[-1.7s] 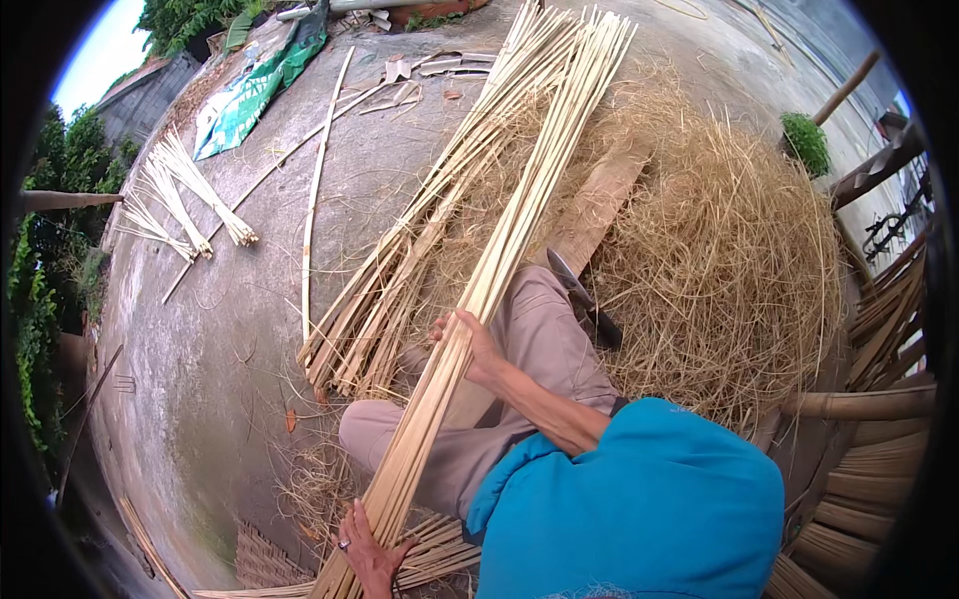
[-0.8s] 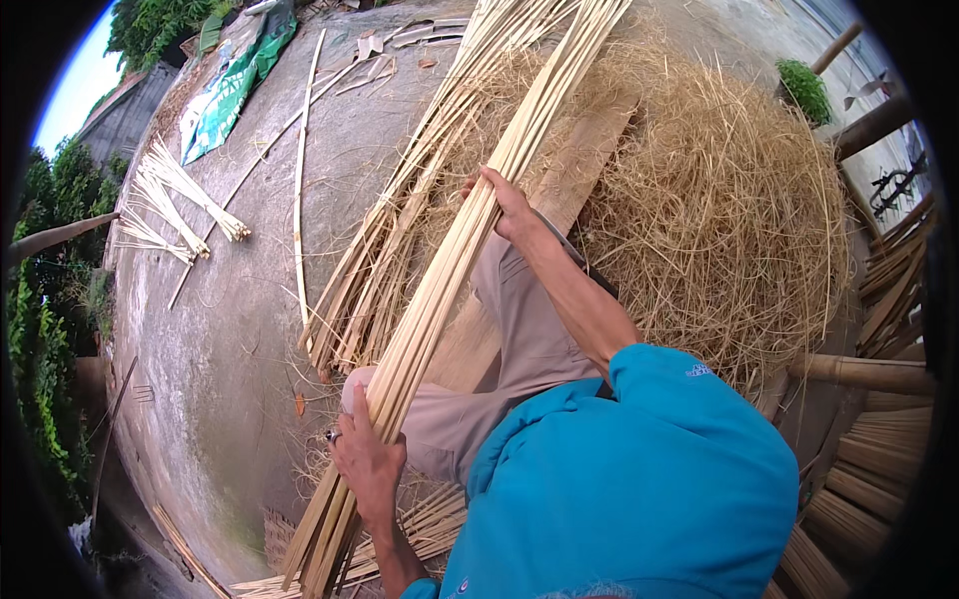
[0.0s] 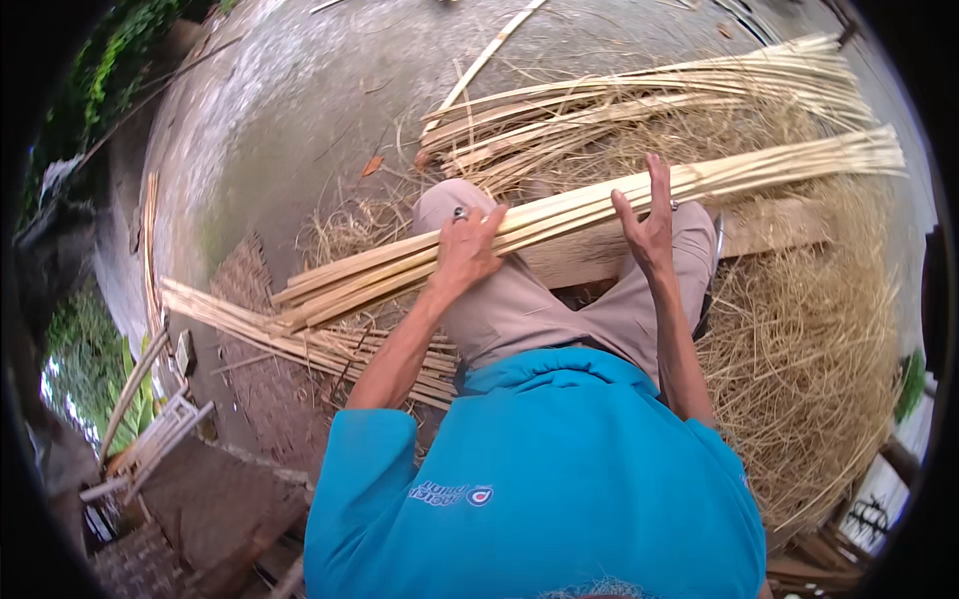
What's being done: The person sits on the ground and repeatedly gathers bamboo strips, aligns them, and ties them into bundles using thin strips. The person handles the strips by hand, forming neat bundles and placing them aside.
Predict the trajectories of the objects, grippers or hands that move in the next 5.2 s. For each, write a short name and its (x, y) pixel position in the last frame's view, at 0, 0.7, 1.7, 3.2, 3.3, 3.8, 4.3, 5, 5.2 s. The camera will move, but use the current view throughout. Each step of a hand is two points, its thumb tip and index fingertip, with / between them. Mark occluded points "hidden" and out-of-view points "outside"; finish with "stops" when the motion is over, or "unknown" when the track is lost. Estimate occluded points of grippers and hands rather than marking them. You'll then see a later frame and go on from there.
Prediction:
bundle of long bamboo strips: (577, 210) (491, 248) (495, 249) stops
left hand: (492, 255)/(499, 207) (216, 305)/(235, 293) (316, 313)/(313, 314) (327, 307)/(324, 306) (334, 305)/(328, 304) (328, 302)/(326, 303) (436, 258)/(435, 259) (356, 302)/(356, 302) (356, 301)/(358, 301)
right hand: (620, 197)/(652, 161) (541, 247)/(520, 206) (555, 261)/(546, 201) (546, 260)/(541, 204) (545, 260)/(542, 204) (547, 260)/(542, 205) (553, 257)/(542, 204) stops

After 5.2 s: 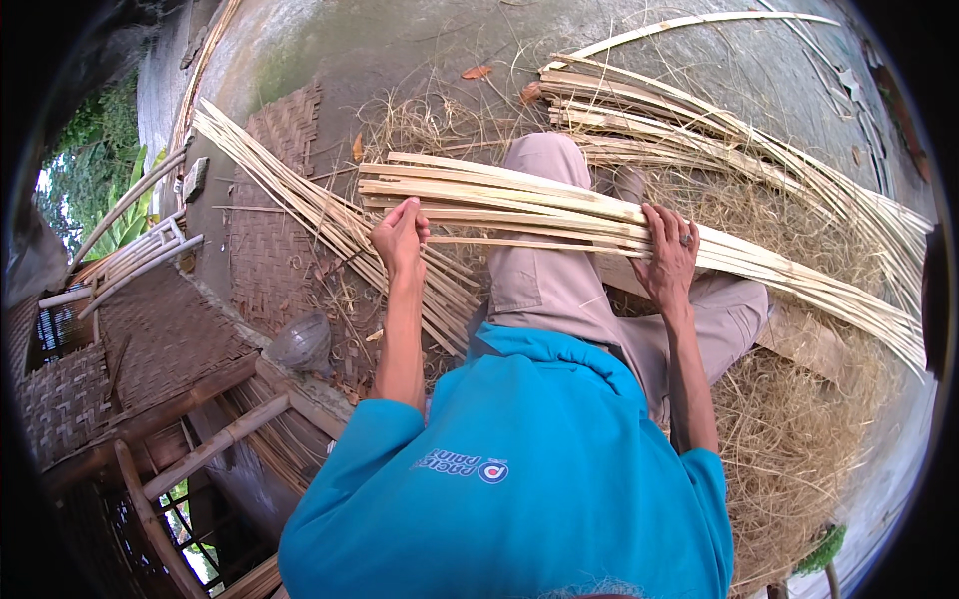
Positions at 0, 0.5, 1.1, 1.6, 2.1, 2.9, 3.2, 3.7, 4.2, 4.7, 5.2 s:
bundle of long bamboo strips: (592, 220) (592, 220) (592, 219) (597, 222) (588, 216) (591, 215) (592, 216) (590, 217) (598, 218) (646, 231) (735, 255)
left hand: (415, 199)/(415, 199) (448, 212)/(449, 206) (454, 182)/(445, 179) (460, 172)/(451, 181) (356, 144)/(380, 152) (382, 148)/(406, 155) (388, 160)/(403, 157) (357, 163)/(401, 152) (395, 175)/(401, 154) (360, 166)/(359, 162) (656, 242)/(632, 238)
right hand: (634, 257)/(648, 205) (633, 257)/(647, 205) (634, 255)/(648, 204) (635, 255)/(648, 206) (624, 250)/(625, 227) (621, 243)/(622, 228) (605, 232)/(610, 218) (493, 211)/(492, 208) (511, 203)/(516, 200) (589, 231)/(591, 224) (732, 234)/(715, 225)

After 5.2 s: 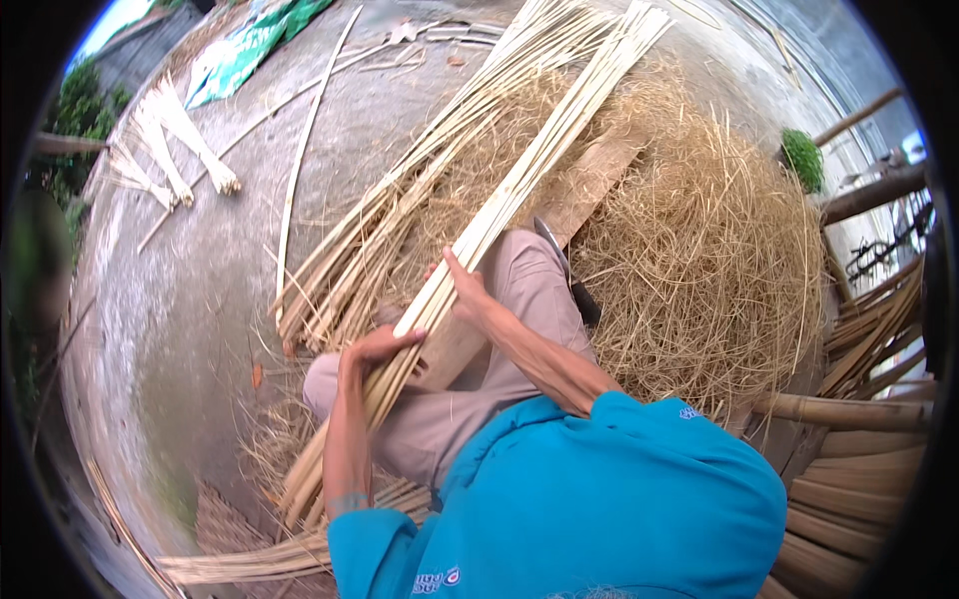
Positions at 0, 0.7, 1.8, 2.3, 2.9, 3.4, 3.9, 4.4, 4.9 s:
bundle of long bamboo strips: (468, 255) (528, 226) (516, 298) (479, 310) (472, 309) (514, 332) (519, 345) (529, 354) (542, 333)
left hand: (423, 333)/(420, 346) (499, 326)/(486, 316) (512, 343)/(507, 353) (487, 319)/(486, 337) (482, 323)/(478, 334) (530, 355)/(521, 360) (543, 349)/(537, 355) (550, 344)/(547, 347) (472, 362)/(465, 350)
right hand: (449, 251)/(441, 260) (522, 198)/(512, 207) (580, 249)/(538, 251) (492, 368)/(494, 342) (575, 287)/(555, 298) (701, 253)/(695, 252) (487, 301)/(504, 307) (512, 304)/(525, 305) (532, 291)/(531, 284)

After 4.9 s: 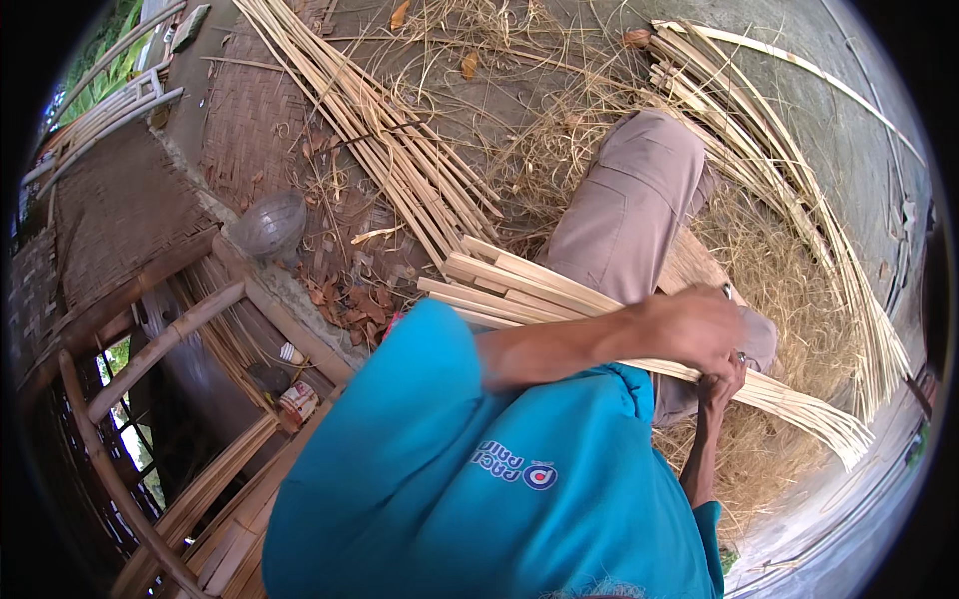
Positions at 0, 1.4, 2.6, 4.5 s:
bundle of long bamboo strips: (674, 356) (644, 338) (704, 350) (705, 344)
thin bamboo tying strip: (376, 234) (342, 242) (699, 443) (690, 380)
left hand: (715, 368)/(717, 345) (396, 241)/(394, 253) (739, 332)/(712, 319) (696, 367)/(712, 342)
right hand: (717, 357)/(720, 351) (718, 336)/(706, 348) (726, 453)/(730, 439) (669, 414)/(669, 424)

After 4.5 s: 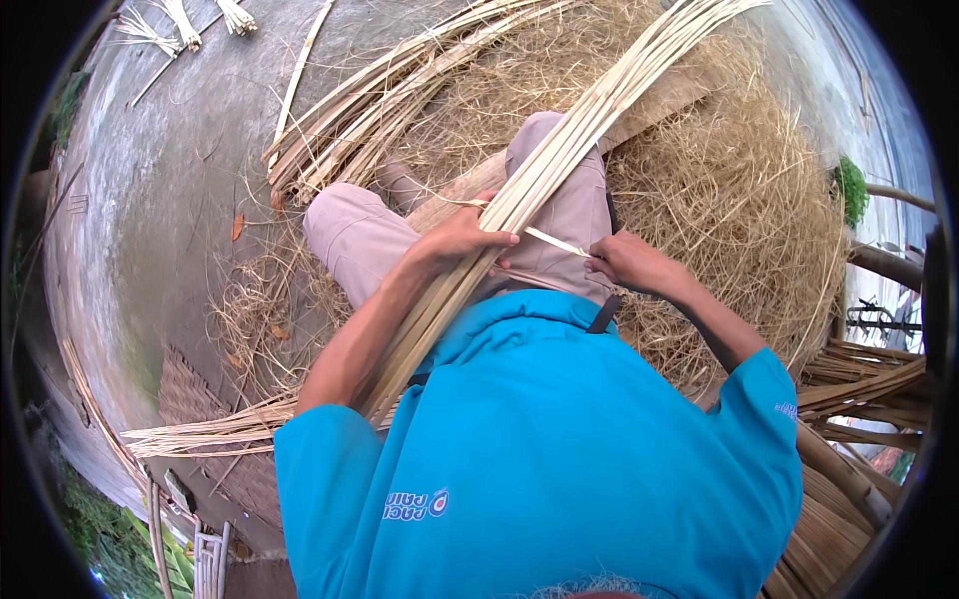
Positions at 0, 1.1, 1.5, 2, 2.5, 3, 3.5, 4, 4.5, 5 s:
bundle of long bamboo strips: (506, 222) (524, 212) (526, 213) (530, 212) (524, 219) (523, 224) (517, 225) stops
thin bamboo tying strip: (548, 240) (494, 210) (514, 202) (500, 206) (514, 213) (500, 224) (502, 219) (513, 217) (524, 221) (514, 219)
left hand: (521, 239)/(515, 206) (523, 211)/(512, 237) (527, 212)/(510, 235) (524, 216)/(512, 231) (532, 223)/(528, 230) (519, 204)/(519, 252) (495, 201)/(477, 204) (502, 209)/(505, 211) (516, 207)/(514, 209) (495, 188)/(505, 192)
right hand: (588, 266)/(604, 266) (489, 191)/(480, 182) (545, 201)/(539, 190) (476, 170)/(490, 167) (532, 226)/(548, 220) (456, 220)/(484, 217) (481, 173)/(509, 184) (524, 209)/(525, 240) (531, 219)/(534, 233) (509, 200)/(520, 200)

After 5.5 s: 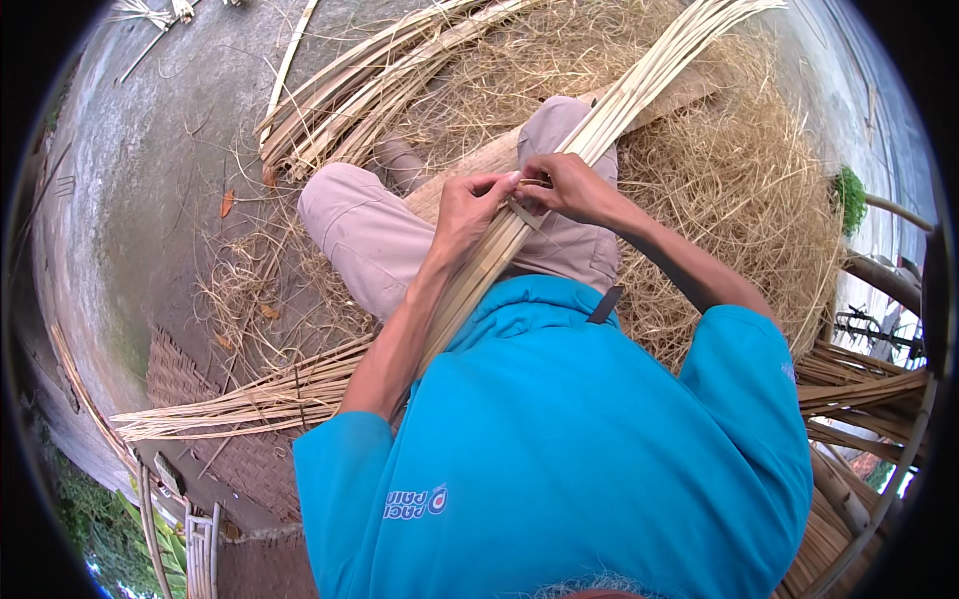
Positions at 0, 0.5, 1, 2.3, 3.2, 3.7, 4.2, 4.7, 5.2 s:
bundle of long bamboo strips: (518, 219) (526, 219) (524, 216) (521, 217) (510, 222) (509, 221) (516, 219) (510, 226) (530, 188)
thin bamboo tying strip: (520, 208) (533, 215) (527, 216) (526, 211) (512, 209) (508, 205) (518, 209) (514, 219) (497, 216)
left hand: (517, 177)/(522, 187) (545, 193)/(539, 194) (538, 193)/(530, 185) (504, 210)/(529, 185) (503, 210)/(516, 194) (508, 210)/(514, 180) (533, 244)/(506, 186) (516, 240)/(518, 187) (492, 260)/(477, 247)
right hand: (519, 191)/(524, 189) (534, 207)/(527, 210) (537, 205)/(538, 200) (540, 211)/(537, 192) (531, 232)/(521, 213) (523, 209)/(519, 187) (531, 213)/(533, 205) (539, 236)/(528, 214) (608, 157)/(608, 149)

